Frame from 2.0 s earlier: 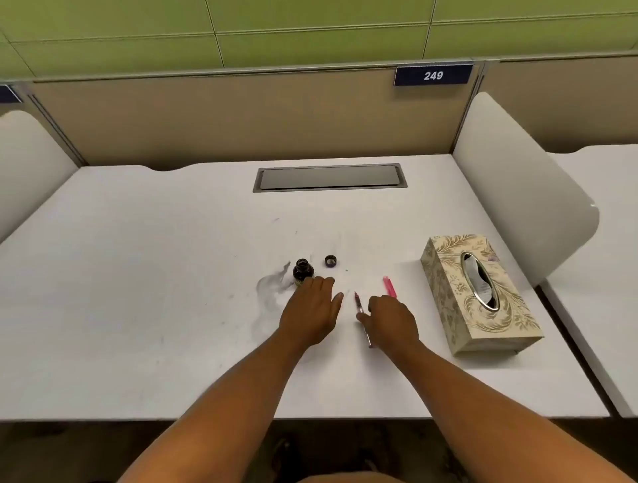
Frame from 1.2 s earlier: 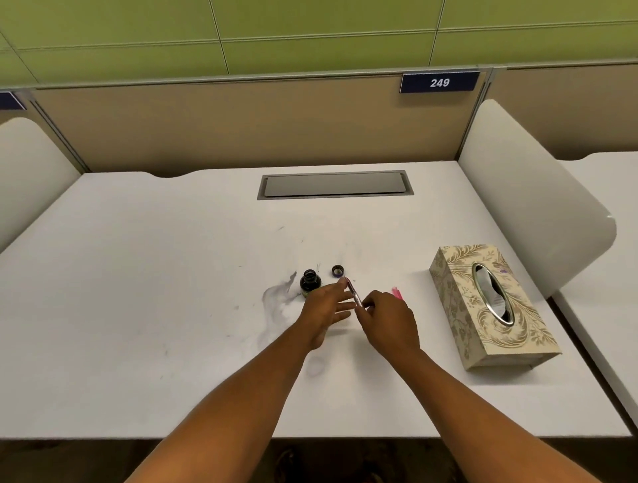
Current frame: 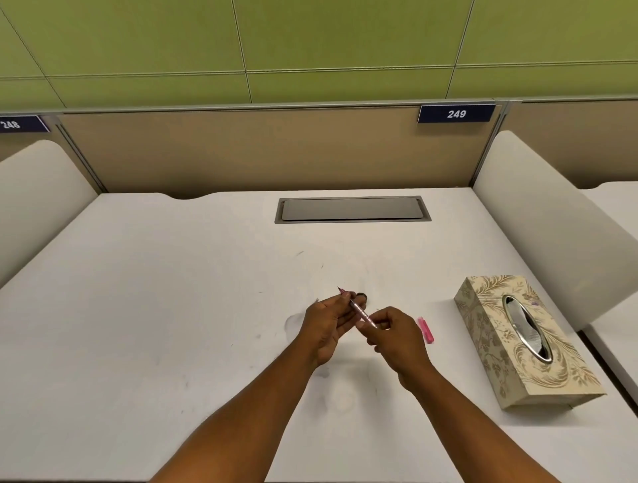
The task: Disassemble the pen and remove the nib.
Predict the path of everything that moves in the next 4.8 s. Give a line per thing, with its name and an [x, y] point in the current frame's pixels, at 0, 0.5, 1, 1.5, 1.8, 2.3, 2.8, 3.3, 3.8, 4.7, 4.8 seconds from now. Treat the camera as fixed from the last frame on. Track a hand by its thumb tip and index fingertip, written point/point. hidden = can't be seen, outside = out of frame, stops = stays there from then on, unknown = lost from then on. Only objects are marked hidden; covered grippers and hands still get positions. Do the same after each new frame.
pen nib section with red-tipped ink converter: [352, 302] [353, 299] [355, 294] [356, 294] [357, 296] [361, 301] [355, 308] [356, 325] [358, 339] [356, 333] [357, 329]
silver pen barrel: [369, 320] [370, 321] [372, 315] [374, 316] [376, 319] [381, 324] [383, 337] [405, 362] [405, 365] [408, 374] [408, 374]
left hand: [348, 296]/[357, 298] [350, 292]/[360, 295] [351, 286]/[361, 289] [352, 285]/[362, 288] [352, 288]/[362, 291] [355, 292]/[365, 295] [345, 297]/[356, 300] [342, 310]/[351, 311] [345, 321]/[354, 324] [343, 316]/[353, 319] [344, 314]/[353, 316]
right hand: [358, 320]/[366, 324] [364, 313]/[361, 322] [364, 308]/[364, 315] [368, 308]/[365, 319] [372, 307]/[365, 320] [370, 319]/[373, 324] [381, 344]/[384, 347] [402, 363]/[407, 367] [401, 363]/[410, 362] [398, 339]/[397, 349] [379, 334]/[378, 349]

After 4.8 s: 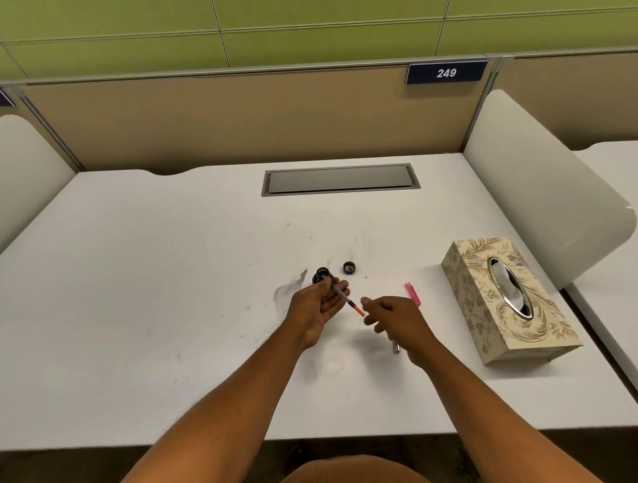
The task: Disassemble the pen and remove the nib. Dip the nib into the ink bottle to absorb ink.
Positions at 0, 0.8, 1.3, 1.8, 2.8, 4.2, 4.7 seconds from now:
pen nib section with red-tipped ink converter: [344, 296] [344, 264] [328, 262] [322, 256] [322, 261] stops
left hand: [330, 281]/[340, 283] [306, 265]/[310, 261] [303, 263]/[312, 261] [315, 261]/[322, 251] [324, 256]/[332, 253] stops
right hand: [365, 299]/[364, 313] [360, 265]/[357, 274] [341, 254]/[340, 261] [333, 239]/[334, 248] [327, 244]/[324, 248] [324, 242]/[334, 248] [325, 243]/[323, 241]

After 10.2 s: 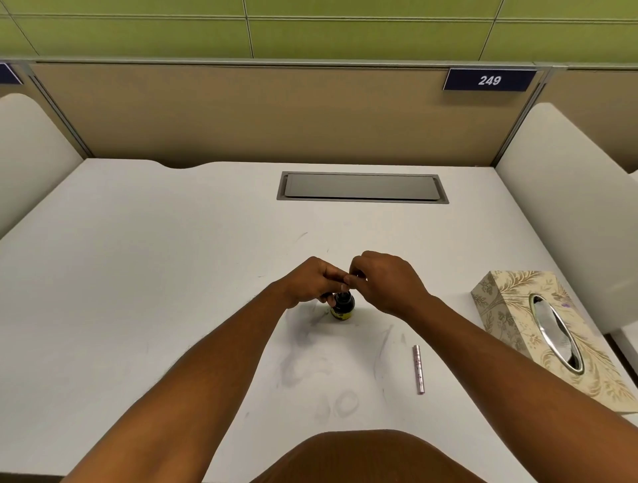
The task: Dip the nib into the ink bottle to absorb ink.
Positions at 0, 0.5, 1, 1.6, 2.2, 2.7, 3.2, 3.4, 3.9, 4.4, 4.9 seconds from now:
pen nib section with red-tipped ink converter: [345, 287] [346, 287] [346, 287] [345, 287] [345, 287] [364, 279] [366, 280] [366, 284] [363, 288] [367, 292] [376, 288]
left hand: [342, 289]/[350, 287] [346, 289]/[352, 289] [345, 289]/[351, 286] [344, 289]/[352, 286] [346, 289]/[353, 285] [322, 254]/[330, 256] [308, 263]/[317, 265] [304, 264]/[312, 265] [300, 274]/[308, 274] [307, 275]/[316, 276] [337, 304]/[346, 311]
right hand: [348, 272]/[354, 276] [349, 274]/[356, 278] [347, 272]/[359, 278] [344, 269]/[356, 275] [349, 268]/[357, 274] [375, 267]/[373, 273] [388, 267]/[386, 273] [384, 274]/[381, 278] [385, 285]/[382, 286] [388, 296]/[385, 292] [401, 304]/[400, 302]

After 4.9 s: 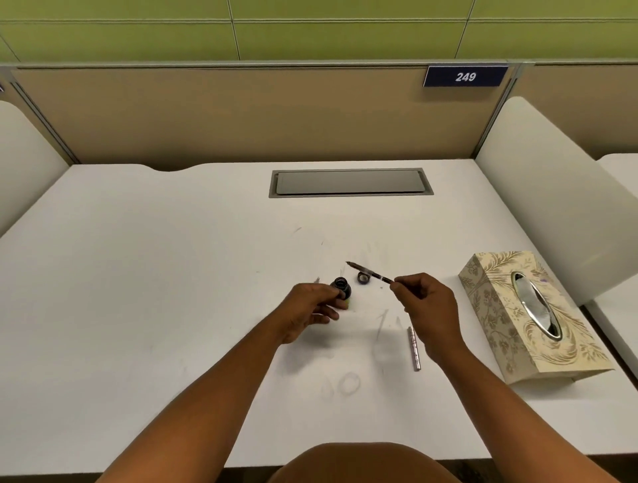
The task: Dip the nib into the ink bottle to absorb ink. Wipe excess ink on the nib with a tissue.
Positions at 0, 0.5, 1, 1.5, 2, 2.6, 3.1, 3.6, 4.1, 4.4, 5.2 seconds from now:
pen nib section with red-tipped ink converter: [371, 273] [386, 264] [395, 270] [407, 270] [422, 271] [426, 269] [413, 272] [399, 279] [393, 287] stops
white tissue: hidden hidden hidden hidden hidden [478, 257] [430, 281] [424, 275] [404, 269] [402, 271] [395, 262]
left hand: [336, 291]/[344, 296] [383, 272]/[397, 274] [394, 266]/[405, 272] [406, 266]/[416, 272] [421, 267]/[429, 274] [424, 264]/[435, 271] [410, 266]/[426, 269] [399, 274]/[408, 281] [396, 284]/[401, 295] [396, 289]/[403, 299] [392, 291]/[399, 300]
right hand: [395, 286]/[394, 283] [402, 286]/[401, 285] [414, 285]/[411, 285] [489, 273]/[484, 272] [539, 293]/[538, 311] [525, 258]/[505, 251] [432, 274]/[430, 272] [433, 273]/[430, 278] [418, 269]/[409, 266] [413, 266]/[407, 272] [404, 268]/[400, 264]

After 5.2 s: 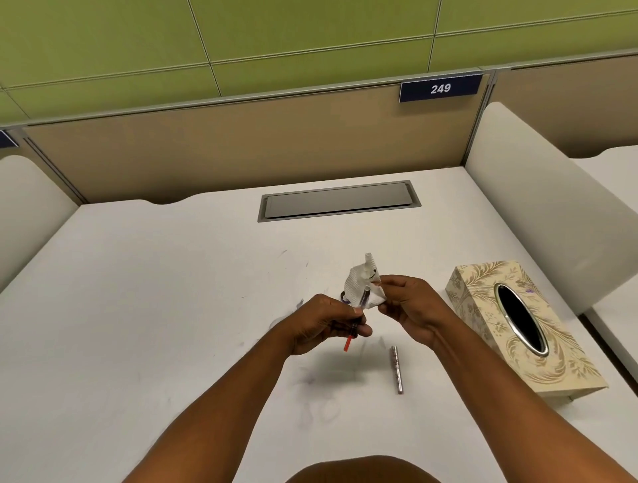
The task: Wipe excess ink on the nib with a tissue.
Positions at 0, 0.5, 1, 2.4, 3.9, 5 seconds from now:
pen nib section with red-tipped ink converter: [359, 314] [352, 312] [353, 311] [354, 316] [349, 313] [346, 330]
white tissue: [363, 283] [367, 273] [356, 273] [360, 291] [360, 286] [345, 305]
left hand: [359, 313]/[367, 322] [356, 307]/[363, 316] [356, 307]/[362, 317] [359, 312]/[358, 324] [353, 306]/[356, 314] [348, 326]/[347, 334]
right hand: [372, 289]/[367, 285] [389, 296]/[374, 279] [371, 290]/[365, 283] [368, 288]/[365, 296] [379, 300]/[362, 286] [346, 296]/[344, 307]

